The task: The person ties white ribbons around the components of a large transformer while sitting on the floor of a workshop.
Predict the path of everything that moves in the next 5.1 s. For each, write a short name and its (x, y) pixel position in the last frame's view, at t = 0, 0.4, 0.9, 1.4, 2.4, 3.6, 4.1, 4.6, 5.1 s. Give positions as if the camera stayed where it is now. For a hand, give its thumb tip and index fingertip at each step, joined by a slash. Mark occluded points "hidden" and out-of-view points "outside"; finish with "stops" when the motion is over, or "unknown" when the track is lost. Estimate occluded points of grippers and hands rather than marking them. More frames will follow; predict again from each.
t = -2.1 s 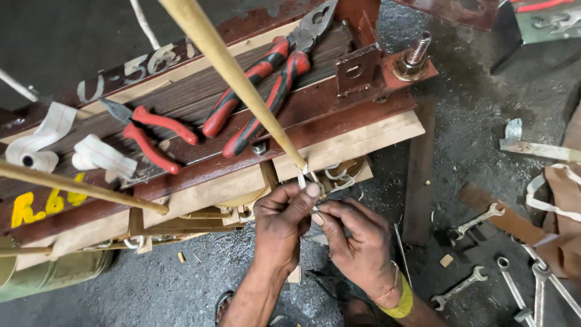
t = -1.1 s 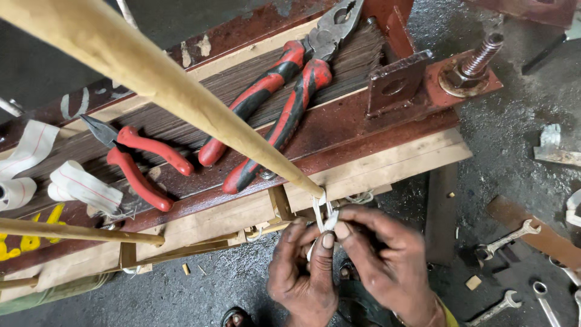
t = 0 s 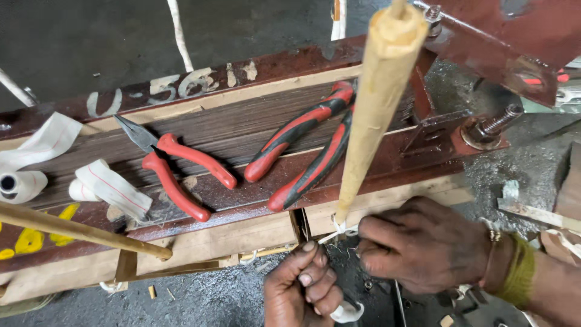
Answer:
white cotton ribbon: (338, 233) (348, 226) (341, 238) (344, 228) (344, 229) (341, 211) (342, 211) (361, 228) (367, 259)
left hand: (308, 245)/(316, 260) (332, 240)/(348, 238) (335, 246)/(337, 236) (327, 244)/(337, 236) (312, 255)/(310, 255) (354, 253)/(320, 228) (335, 236)/(330, 236) (324, 243)/(331, 224) (315, 221)/(322, 220)
right hand: (390, 268)/(378, 257) (368, 293)/(374, 273) (355, 268)/(345, 249) (355, 244)/(365, 225) (378, 205)/(382, 201) (338, 230)/(348, 210) (354, 224)/(359, 202) (332, 326)/(337, 296) outside/(318, 313)

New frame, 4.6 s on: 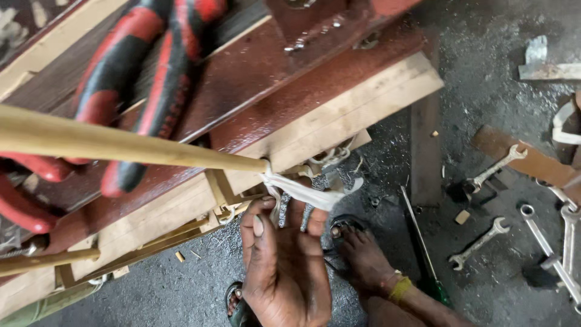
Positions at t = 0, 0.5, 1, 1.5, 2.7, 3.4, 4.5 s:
white cotton ribbon: (304, 192) (330, 219) (305, 231) (274, 178) (271, 188) (232, 308) (243, 232)
small dark-handled knife: hidden (317, 253) (362, 268) (341, 186) (321, 184) (344, 235) hidden
left hand: (253, 224)/(266, 194) (251, 192)/(265, 186) (258, 196)/(269, 191) (271, 196)/(281, 188) (269, 205)/(271, 200) outside (201, 249)/(203, 241)
right hand: (341, 265)/(342, 236) (331, 269)/(328, 253) (370, 304)/(377, 289) (346, 213)/(344, 189) (327, 207)/(342, 172) (368, 260)/(371, 239) (245, 222)/(244, 217)

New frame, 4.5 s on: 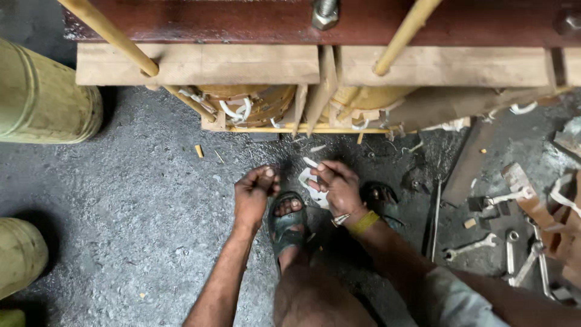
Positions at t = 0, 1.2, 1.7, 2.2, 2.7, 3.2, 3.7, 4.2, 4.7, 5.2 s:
white cotton ribbon: (310, 180) (320, 149) (311, 147) (315, 146) (303, 141) (305, 144) (303, 153) (300, 162) (305, 150) (315, 192)
left hand: (272, 176)/(272, 171) (288, 140)/(288, 135) (281, 135)/(285, 125) (297, 133)/(299, 137) (299, 159)/(295, 166) (303, 160)/(301, 164) (312, 157)/(307, 161) (301, 166)/(299, 166) (306, 167)/(304, 173) (306, 173)/(303, 175)
right hand: (320, 170)/(317, 166) (326, 146)/(323, 139) (315, 138)/(310, 137) (317, 162)/(321, 149) (313, 149)/(319, 133) (317, 161)/(310, 146) (321, 157)/(308, 139) (296, 200)/(295, 193) (304, 151)/(306, 149) (300, 140)/(306, 150)

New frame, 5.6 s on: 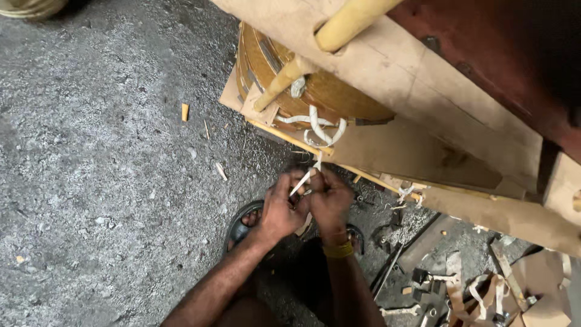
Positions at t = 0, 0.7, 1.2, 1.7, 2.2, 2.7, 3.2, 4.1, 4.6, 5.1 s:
left hand: (305, 196)/(301, 185) (307, 180)/(311, 178) (306, 184)/(308, 176) (305, 186)/(309, 170) (298, 179)/(299, 181) (298, 173)/(291, 179) (311, 180)/(315, 180) (309, 176)/(313, 177) (307, 177)/(310, 175) (303, 177)/(305, 177)
right hand: (314, 175)/(314, 172) (314, 182)/(309, 174) (315, 177)/(324, 167) (316, 185)/(314, 179) (322, 192)/(329, 197) (320, 199)/(327, 196) (304, 204)/(317, 203) (312, 187)/(316, 181) (315, 179)/(317, 170) (322, 182)/(318, 176)

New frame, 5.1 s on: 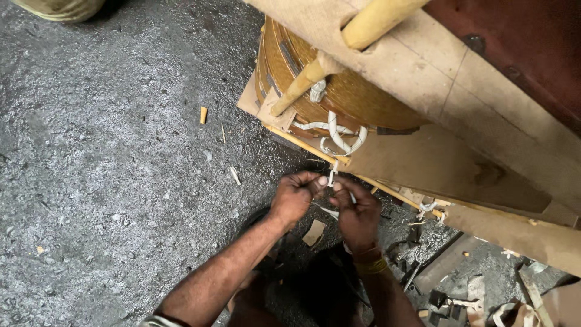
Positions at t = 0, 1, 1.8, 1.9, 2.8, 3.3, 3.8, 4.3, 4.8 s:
white cotton ribbon: (331, 178) (341, 179) (338, 166) (335, 167) (333, 168) (333, 170) (324, 211) (336, 224) (317, 183)
left hand: (322, 180)/(324, 180) (324, 176)/(326, 170) (333, 177)/(333, 177) (330, 177)/(333, 178) (322, 184)/(326, 173) (323, 186)/(325, 178) (324, 212)/(328, 211) (295, 182)/(292, 168) (362, 203)/(358, 181)
right hand: (341, 186)/(338, 179) (347, 203)/(342, 201) (342, 275)/(337, 257) (343, 275)/(341, 260) (344, 207)/(349, 198) (330, 211)/(346, 209) (326, 264)/(336, 240) (354, 203)/(351, 200) (364, 192)/(346, 183)

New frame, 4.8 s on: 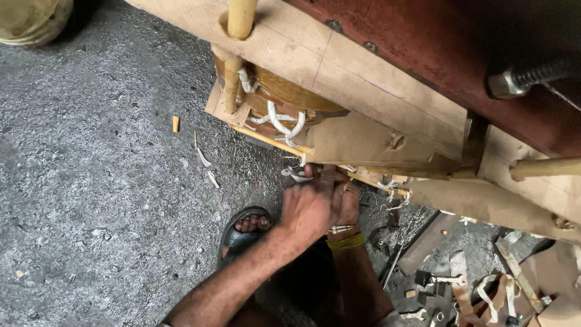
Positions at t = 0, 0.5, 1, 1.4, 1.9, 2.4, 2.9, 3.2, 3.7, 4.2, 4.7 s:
white cotton ribbon: (295, 174) (326, 170) (318, 177) (321, 179) (318, 172) (316, 177) (322, 180) (316, 177) (312, 179) (319, 183) (320, 180)
left hand: (336, 188)/(331, 168) (295, 164)/(299, 156) (301, 159)/(302, 137) (319, 148)/(311, 138) (315, 198)/(315, 206) (321, 184)/(310, 202) (321, 206)/(304, 208) (319, 203)/(303, 205) (305, 202)/(301, 208) (321, 205)/(315, 205) (323, 203)/(307, 208)
right hand: (340, 179)/(323, 171) (327, 185)/(332, 170) (324, 172)/(324, 163) (312, 200)/(323, 181) (310, 186)/(329, 165) (320, 185)/(316, 167) (314, 188)/(314, 168) (297, 196)/(324, 167) (296, 221)/(289, 221) (349, 161)/(346, 162) (341, 164)/(334, 158)

